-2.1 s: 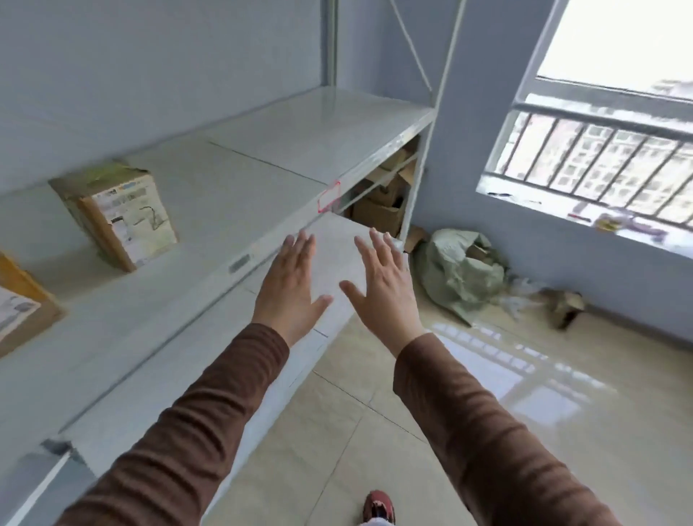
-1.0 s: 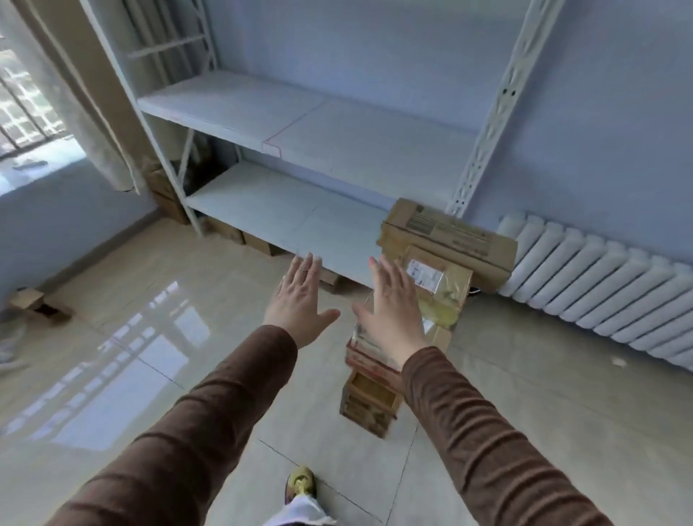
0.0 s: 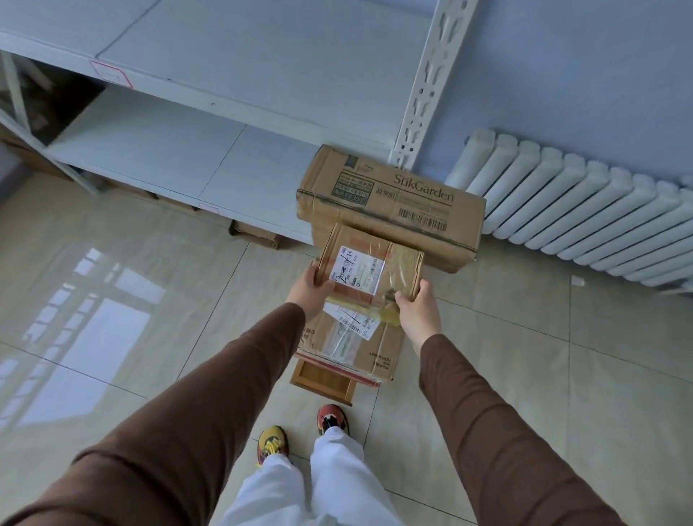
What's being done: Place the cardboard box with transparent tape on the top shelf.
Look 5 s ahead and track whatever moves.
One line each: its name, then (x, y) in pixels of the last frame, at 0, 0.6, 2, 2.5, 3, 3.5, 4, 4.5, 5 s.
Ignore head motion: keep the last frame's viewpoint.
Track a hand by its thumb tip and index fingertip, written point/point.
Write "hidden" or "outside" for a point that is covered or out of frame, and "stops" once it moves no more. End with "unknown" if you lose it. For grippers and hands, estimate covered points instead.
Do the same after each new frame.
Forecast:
flat cardboard box with transparent tape: (370, 274) (148, 209) hidden hidden hidden hidden hidden hidden hidden
left hand: (333, 281)/(326, 272) (70, 255)/(58, 242) unknown
right hand: (397, 292)/(414, 282) (209, 237)/(225, 214) unknown

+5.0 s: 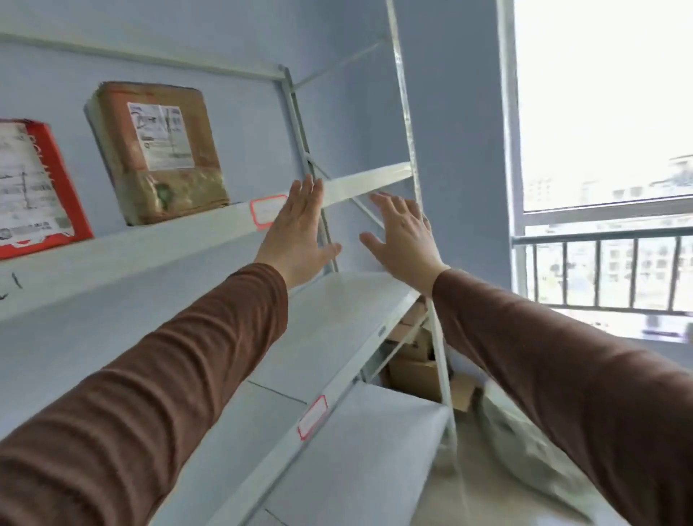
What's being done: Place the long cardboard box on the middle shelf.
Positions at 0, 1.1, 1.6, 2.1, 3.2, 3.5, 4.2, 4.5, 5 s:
long SukGarden cardboard box: hidden hidden hidden hidden hidden hidden hidden outside (675, 317)

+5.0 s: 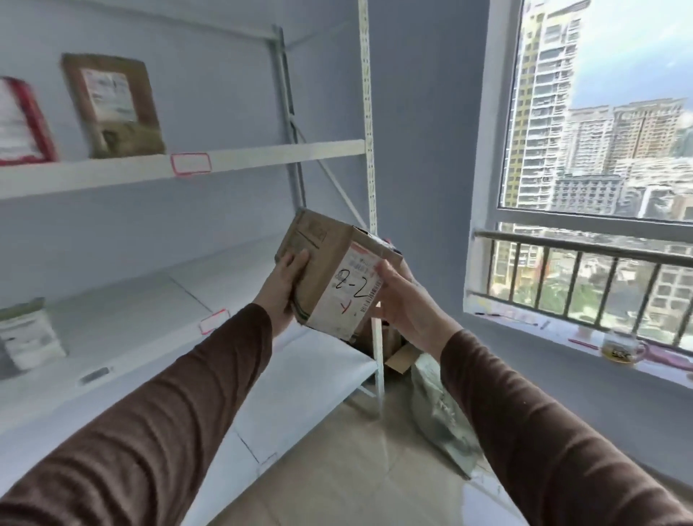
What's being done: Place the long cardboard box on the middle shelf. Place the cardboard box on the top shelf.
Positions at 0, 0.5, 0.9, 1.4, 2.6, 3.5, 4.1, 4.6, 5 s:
long SukGarden cardboard box: (338, 273) (165, 313) (113, 314) (105, 290) (93, 285) (33, 302) hidden hidden hidden
left hand: (314, 250)/(318, 252) (167, 324)/(144, 296) (123, 338)/(97, 309) (116, 311)/(88, 292) (116, 324)/(77, 305) (160, 366)/(145, 317) outside unknown
right hand: (374, 266)/(374, 247) (202, 309)/(199, 306) (142, 325)/(142, 296) (128, 299)/(130, 290) (122, 328)/(126, 304) (168, 361)/(196, 324) unknown

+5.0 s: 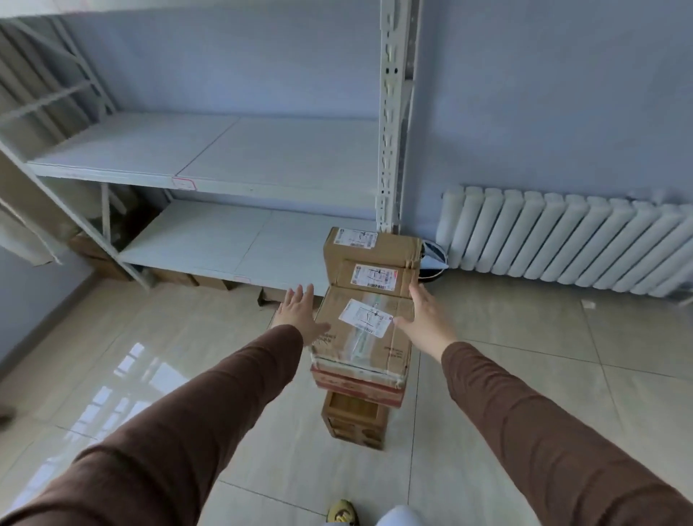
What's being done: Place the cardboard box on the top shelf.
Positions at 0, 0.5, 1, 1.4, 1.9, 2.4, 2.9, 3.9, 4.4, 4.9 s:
square cardboard box with green-printed tape: (363, 334) (365, 333) (340, 303) (199, 170) outside outside outside outside outside outside
left hand: (329, 322)/(306, 281) (330, 338)/(315, 326) (299, 316)/(281, 302) (141, 212)/(108, 190) outside outside outside outside outside outside
right hand: (394, 315)/(411, 280) (394, 334)/(416, 320) (379, 311)/(401, 284) (246, 184)/(279, 149) outside outside outside outside outside outside

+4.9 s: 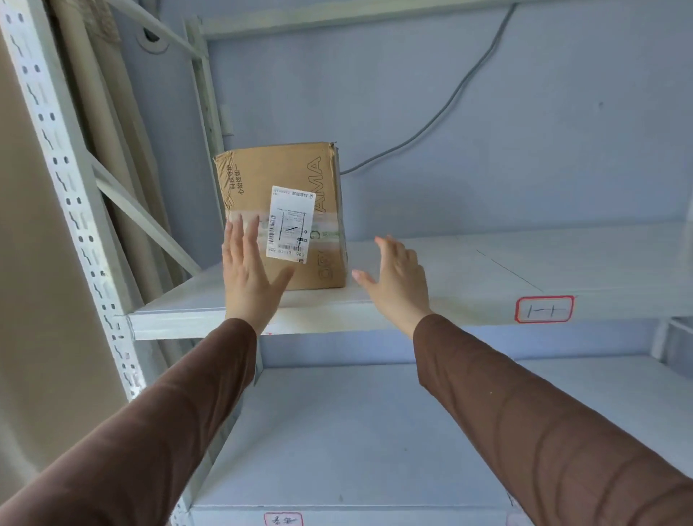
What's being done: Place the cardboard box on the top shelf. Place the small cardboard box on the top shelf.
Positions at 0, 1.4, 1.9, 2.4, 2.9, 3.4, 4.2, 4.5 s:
small narrow cardboard box with red-marked label: outside outside outside outside outside outside outside (500, 231)
left hand: (288, 265)/(252, 217) outside outside outside outside outside (633, 362)/(565, 276) (482, 313)/(447, 265)
right hand: (358, 270)/(380, 240) outside outside outside outside outside (678, 254)/(676, 169) (493, 260)/(507, 203)

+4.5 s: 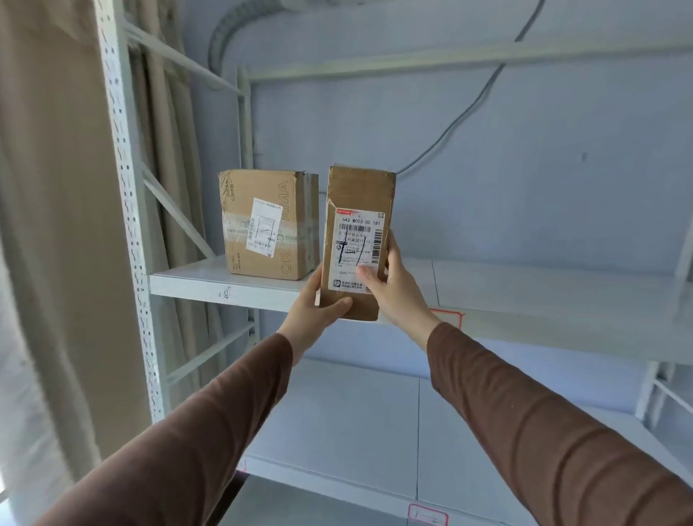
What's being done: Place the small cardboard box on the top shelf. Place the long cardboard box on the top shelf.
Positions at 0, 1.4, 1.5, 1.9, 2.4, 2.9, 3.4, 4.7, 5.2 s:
small narrow cardboard box with red-marked label: (357, 243) (343, 230) (342, 230) (338, 229) (338, 229) (338, 229) hidden hidden hidden
left hand: (350, 301)/(338, 265) (338, 270)/(335, 253) (337, 270)/(334, 251) (335, 271)/(322, 244) (336, 279)/(324, 240) (444, 374)/(447, 322) outside outside outside
right hand: (357, 264)/(383, 227) (353, 270)/(361, 253) (353, 270)/(361, 255) (353, 273)/(369, 260) (357, 280)/(373, 254) (465, 379)/(487, 345) outside outside outside

